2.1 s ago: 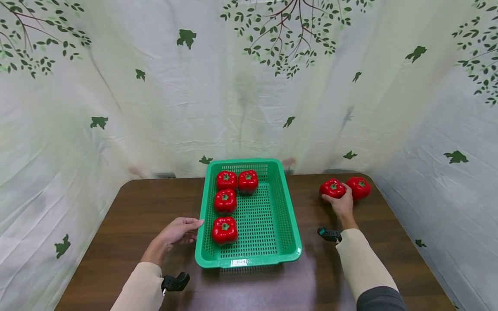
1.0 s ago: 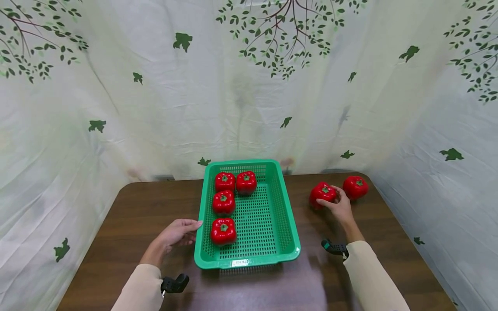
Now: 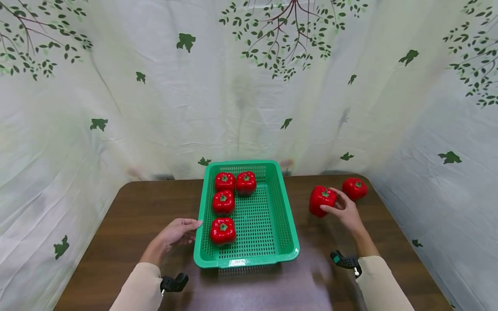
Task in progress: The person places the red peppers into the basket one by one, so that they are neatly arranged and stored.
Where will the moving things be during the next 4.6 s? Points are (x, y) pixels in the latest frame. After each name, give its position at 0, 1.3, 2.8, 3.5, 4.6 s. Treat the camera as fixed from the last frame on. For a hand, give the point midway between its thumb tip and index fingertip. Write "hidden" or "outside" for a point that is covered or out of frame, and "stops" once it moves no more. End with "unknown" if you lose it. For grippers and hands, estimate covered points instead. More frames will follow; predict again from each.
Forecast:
red bell pepper: (322, 201) (307, 199) (264, 190) (256, 194) (248, 200)
right hand: (320, 197) (304, 193) (258, 184) (250, 189) (242, 198)

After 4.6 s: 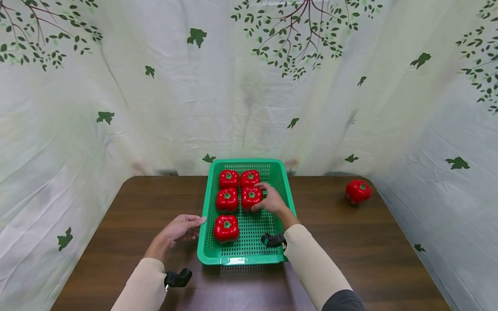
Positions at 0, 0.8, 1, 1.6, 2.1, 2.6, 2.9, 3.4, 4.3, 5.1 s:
right hand: (246, 197) (246, 196) (246, 196) (255, 192) (268, 198) (298, 197) (316, 197) (348, 194) (360, 190) (355, 192)

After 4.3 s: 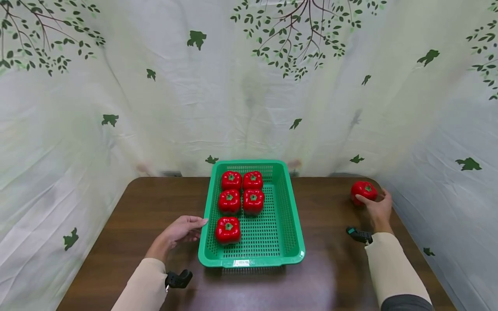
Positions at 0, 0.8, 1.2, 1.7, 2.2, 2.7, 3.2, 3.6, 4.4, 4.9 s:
red bell pepper: (363, 193) (362, 193) (355, 193) (342, 195) (332, 196) (325, 198) (322, 201) (316, 202) (288, 209) (276, 210)
right hand: (365, 192) (360, 193) (353, 193) (340, 192) (330, 191) (323, 193) (319, 196) (312, 197) (285, 203) (272, 204)

